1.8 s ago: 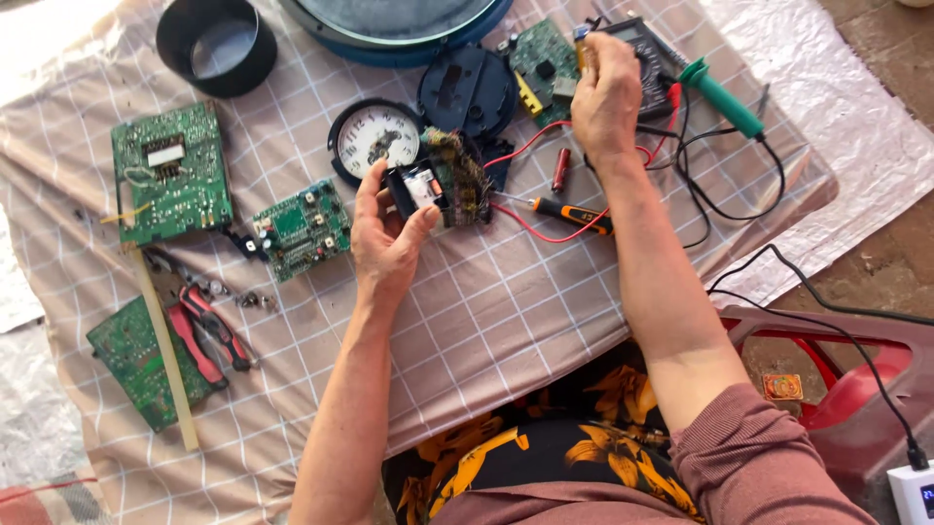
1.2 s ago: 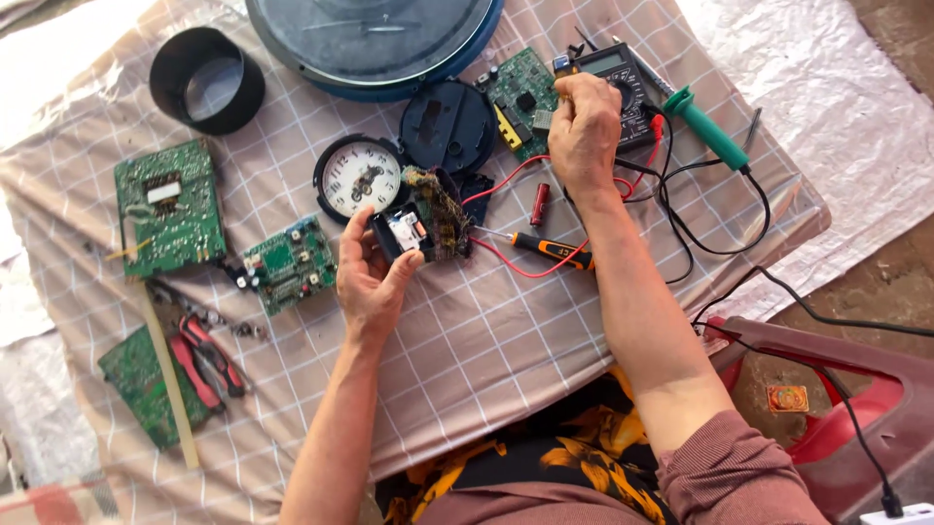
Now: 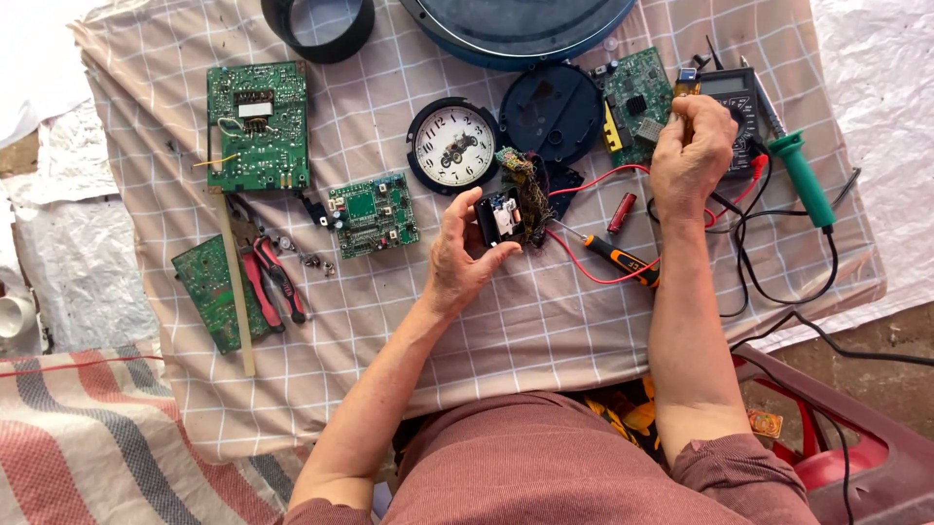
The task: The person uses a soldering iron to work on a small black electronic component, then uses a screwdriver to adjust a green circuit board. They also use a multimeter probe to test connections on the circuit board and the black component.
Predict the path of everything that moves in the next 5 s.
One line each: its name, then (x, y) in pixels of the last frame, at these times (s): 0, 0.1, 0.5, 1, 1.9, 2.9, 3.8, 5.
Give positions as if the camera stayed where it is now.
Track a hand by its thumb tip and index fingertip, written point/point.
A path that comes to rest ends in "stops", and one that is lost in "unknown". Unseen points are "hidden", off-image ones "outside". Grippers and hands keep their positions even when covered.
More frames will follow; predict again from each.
green-handled soldering iron: (790, 150) (790, 150) (790, 150) (790, 150) (788, 156) (551, 282) (596, 274) (556, 276)
small black clock movement: (499, 219) (500, 220) (491, 227) (492, 227) (492, 227) (492, 227) (492, 230) (477, 223)
left hand: (516, 247)/(472, 191) (515, 252)/(478, 193) (503, 257)/(460, 204) (502, 261)/(481, 216) (495, 277)/(486, 250) (493, 275)/(507, 265) (496, 264)/(465, 205) (490, 245)/(440, 196)
right hand: (676, 116)/(675, 106) (679, 120)/(671, 105) (676, 122)/(671, 109) (728, 104)/(720, 98) (782, 206)/(817, 186) (609, 300)/(608, 265) (665, 335)/(673, 301) (605, 320)/(615, 294)

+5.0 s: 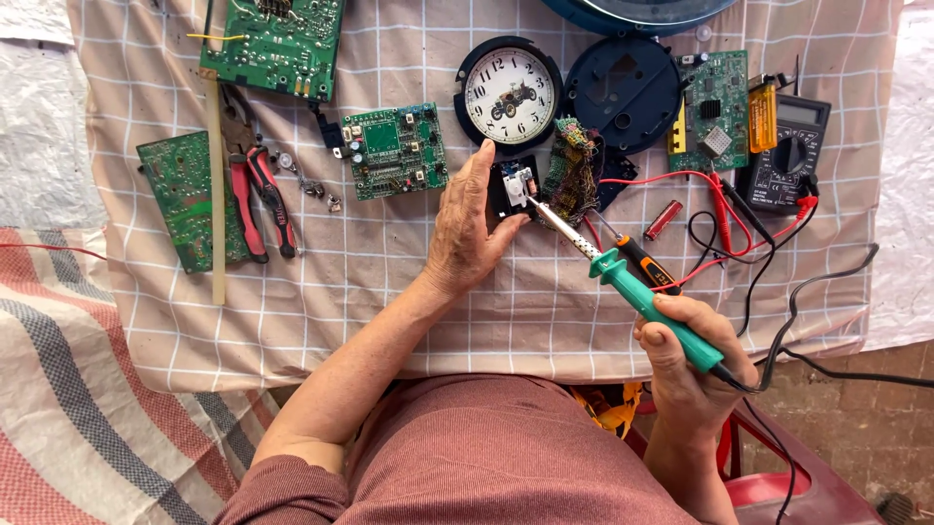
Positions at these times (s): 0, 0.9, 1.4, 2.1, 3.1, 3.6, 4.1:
green-handled soldering iron: (616, 273) (613, 272) (708, 246) (761, 235) (749, 236) (646, 294) (615, 279)
right hand: (651, 330)/(665, 304) (650, 328)/(664, 301) (748, 310)/(763, 294) (798, 267)/(808, 265) (775, 259)/(780, 256) (695, 338)/(702, 323) (651, 313)/(655, 298)

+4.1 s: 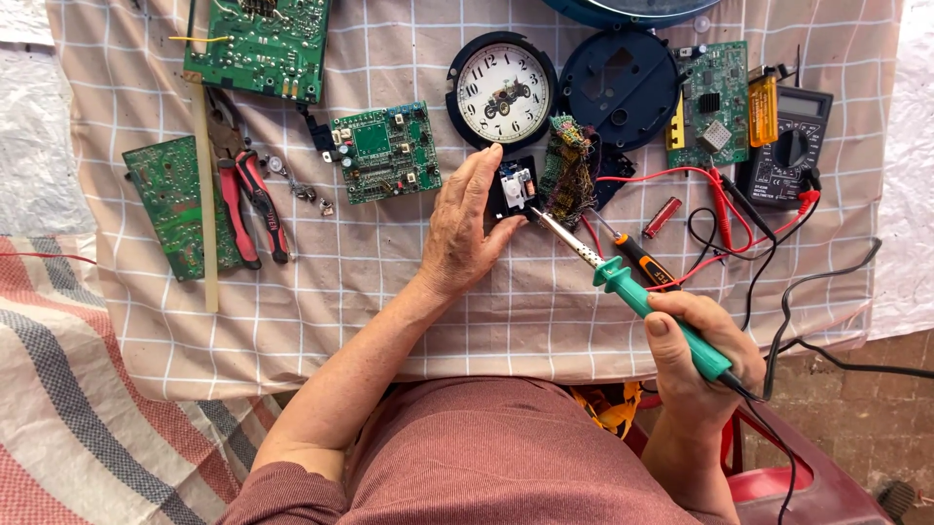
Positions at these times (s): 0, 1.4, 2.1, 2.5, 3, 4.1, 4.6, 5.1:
green-handled soldering iron: (619, 280) (615, 275) (762, 249) (752, 239) (749, 235) (745, 237) (637, 289) (610, 278)
right hand: (657, 315)/(661, 300) (639, 303)/(650, 293) (803, 279)/(804, 271) (790, 264)/(787, 263) (785, 259)/(784, 260) (778, 258)/(778, 258) (680, 332)/(687, 317) (639, 306)/(646, 300)

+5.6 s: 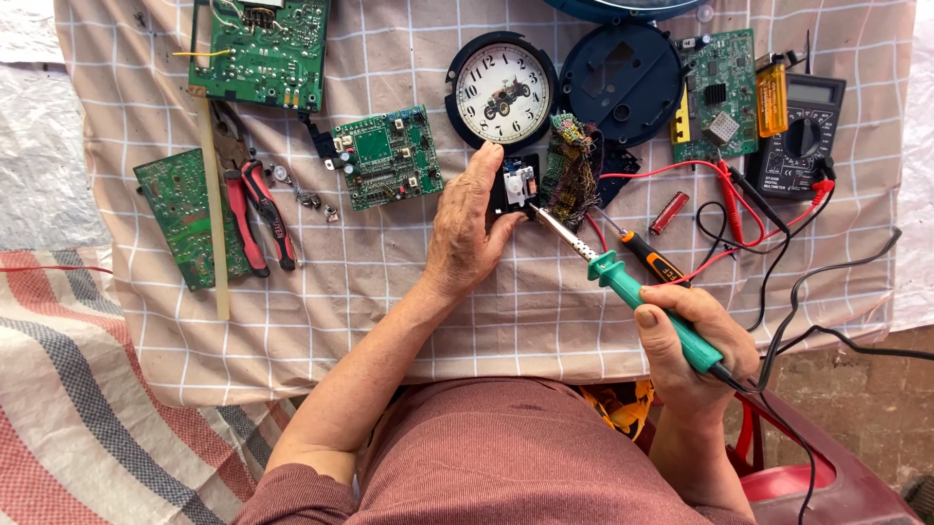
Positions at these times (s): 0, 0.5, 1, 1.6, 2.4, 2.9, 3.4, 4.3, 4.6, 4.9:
green-handled soldering iron: (611, 273) (616, 274) (763, 251) (757, 233) (755, 230) stops
right hand: (641, 300)/(648, 293) (640, 301)/(650, 293) (812, 287)/(812, 277) (799, 261)/(797, 259) (793, 254)/(793, 253) (782, 254)/(784, 252) stops

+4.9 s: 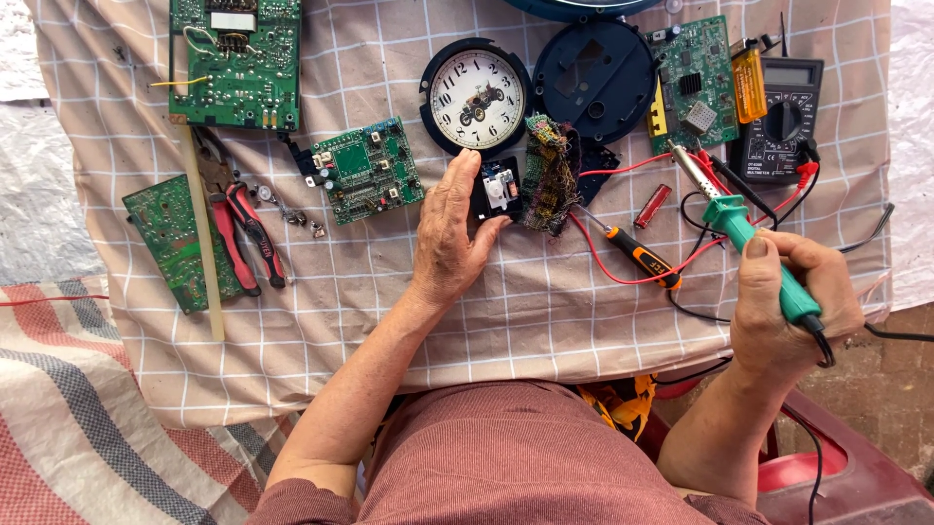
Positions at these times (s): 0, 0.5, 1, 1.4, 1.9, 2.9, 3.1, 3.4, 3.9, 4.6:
green-handled soldering iron: (731, 220) (732, 220) (734, 219) (734, 219) (735, 220) (605, 297) (586, 301) (572, 298) (565, 293) (564, 292)
right hand: (766, 241)/(768, 242) (768, 241)/(770, 244) (770, 239)/(772, 242) (772, 238)/(773, 244) (772, 238)/(772, 246) (631, 333)/(637, 324) (606, 334)/(613, 324) (596, 329)/(602, 316) (587, 323)/(591, 312) (588, 325)/(593, 312)

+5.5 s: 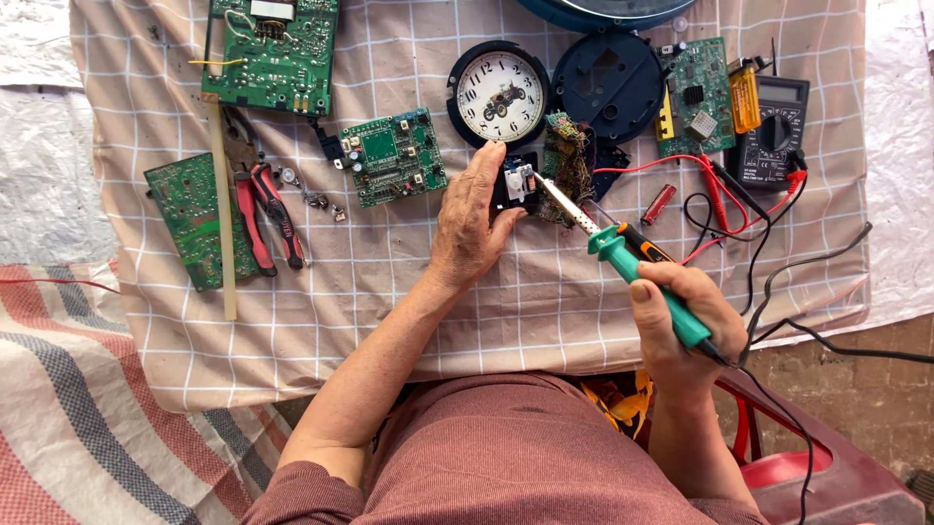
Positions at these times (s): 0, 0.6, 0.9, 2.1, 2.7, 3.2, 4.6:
green-handled soldering iron: (611, 246) (605, 229) (604, 226) (754, 240) (730, 219) (724, 217) (718, 218)
right hand: (640, 278)/(646, 270) (630, 254)/(638, 247) (629, 249)/(637, 245) (794, 265)/(794, 262) (759, 238)/(761, 237) (751, 236)/(754, 236) (743, 238)/(747, 235)

